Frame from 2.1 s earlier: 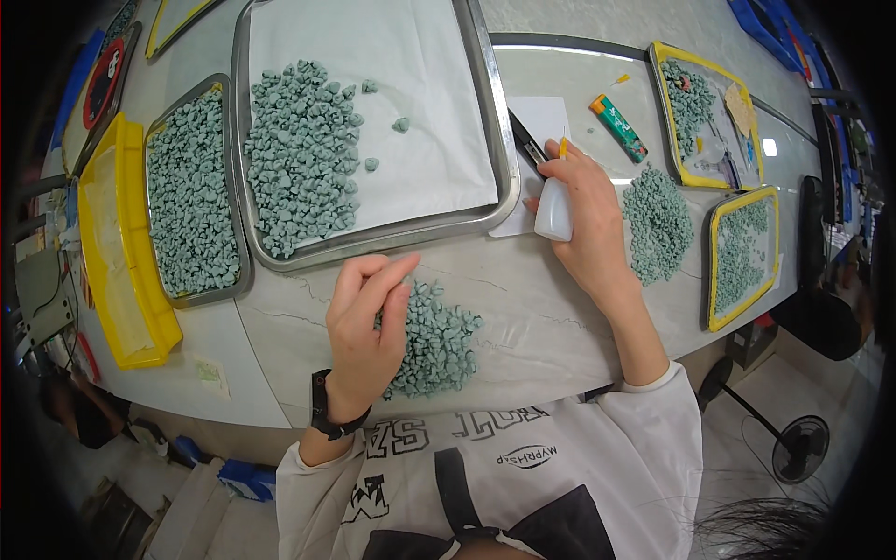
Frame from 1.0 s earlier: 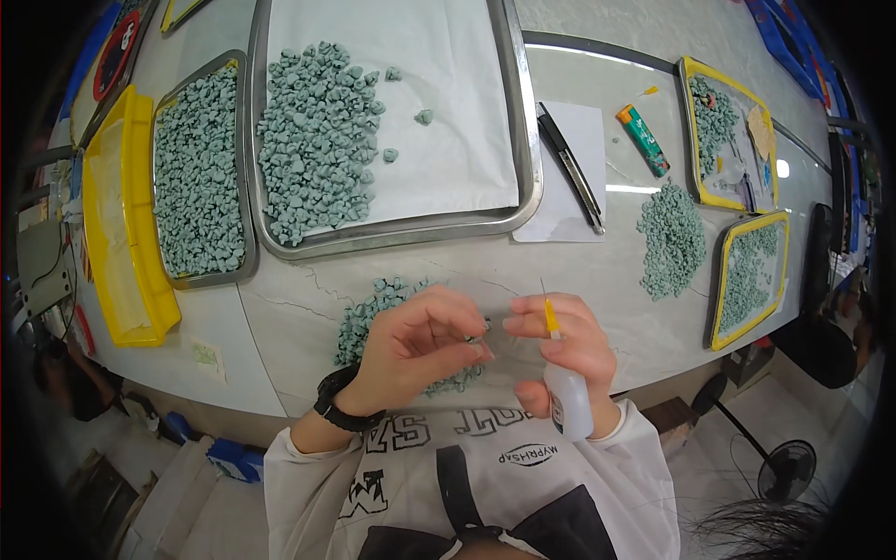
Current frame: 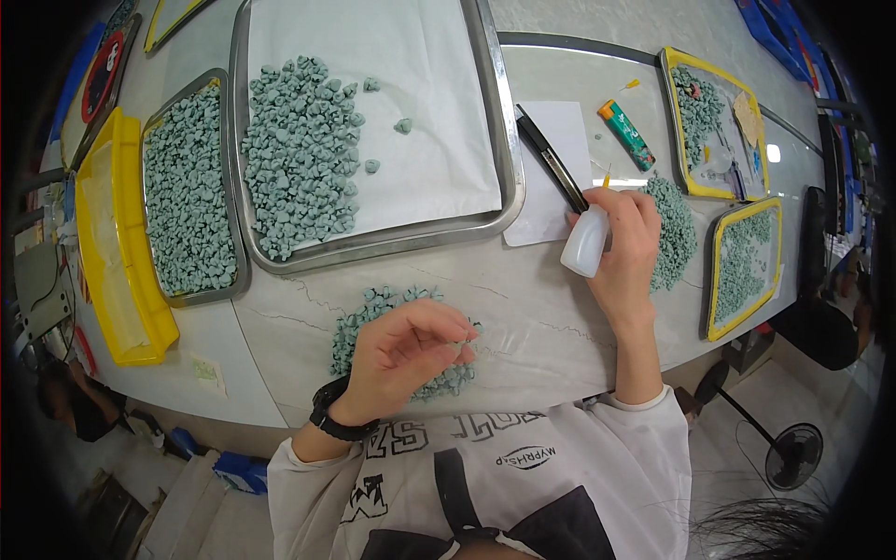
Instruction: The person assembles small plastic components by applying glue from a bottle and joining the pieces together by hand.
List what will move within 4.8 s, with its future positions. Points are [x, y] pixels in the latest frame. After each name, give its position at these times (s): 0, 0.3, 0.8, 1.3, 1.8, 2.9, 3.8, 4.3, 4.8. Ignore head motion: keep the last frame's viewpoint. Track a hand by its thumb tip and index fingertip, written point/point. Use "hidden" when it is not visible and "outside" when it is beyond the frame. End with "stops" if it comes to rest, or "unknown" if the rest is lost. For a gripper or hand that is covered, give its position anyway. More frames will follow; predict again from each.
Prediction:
white glue bottle with yellow nozzle: [587, 238] [615, 242] [752, 214] [596, 113] [575, 208] [570, 208] [574, 218] [582, 228] [577, 406]
pair of black pens: [553, 160] [564, 172] [661, 220] [584, 174] [559, 153] [551, 162] [557, 165] [558, 173] [558, 173]
green plastic bud piece: [463, 340] [461, 342] hidden hidden hidden hidden hidden [476, 365] [468, 335]
left hand: [446, 355]/[459, 339] [442, 354]/[456, 340] [479, 349]/[522, 309] [487, 297]/[515, 245] [483, 295]/[512, 242] unknown
right hand: [581, 223]/[592, 197] [594, 218]/[614, 199] [693, 178]/[715, 151] [563, 105]/[577, 84] [573, 197]/[579, 166] [563, 204]/[574, 171] [570, 210]/[579, 181] [569, 219]/[594, 190] [519, 447]/[536, 369]

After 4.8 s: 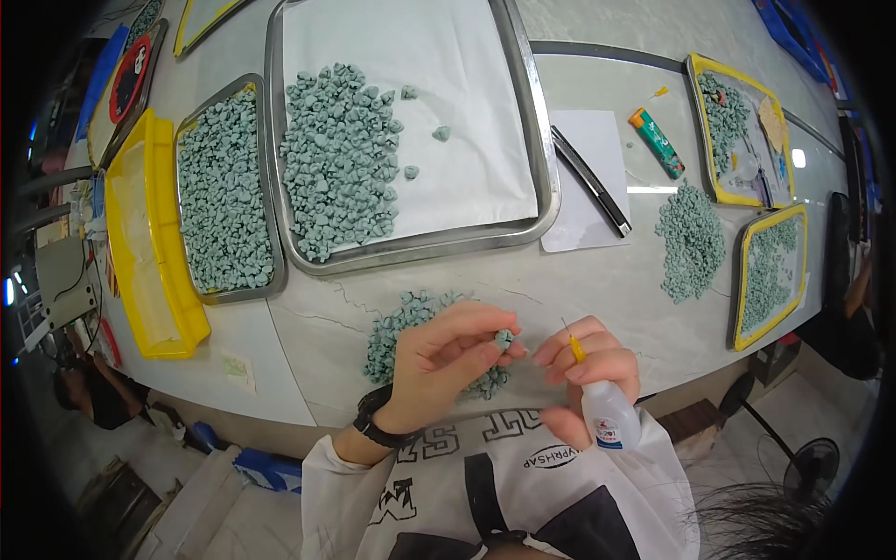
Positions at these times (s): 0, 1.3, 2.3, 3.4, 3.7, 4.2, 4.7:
white glue bottle with yellow nozzle: [608, 412] [614, 419] [592, 304] stops
green plastic bud piece: [504, 339] [519, 355] [516, 363] [525, 368] [524, 369] [523, 365] [514, 351]
tiny green plastic piece: hidden hidden hidden [543, 367] [533, 364] [529, 361] [518, 348]
left hand: [490, 350]/[508, 317] [507, 368]/[523, 337] [500, 374]/[520, 348] [515, 383]/[527, 333] [511, 381]/[522, 355] [507, 370]/[520, 352] [499, 360]/[511, 339]
right hand: [549, 450]/[570, 374] [590, 429]/[565, 379] [679, 278]/[681, 271] [543, 365]/[556, 359] [537, 375]/[543, 367] [528, 366]/[541, 364] [528, 354]/[530, 347]

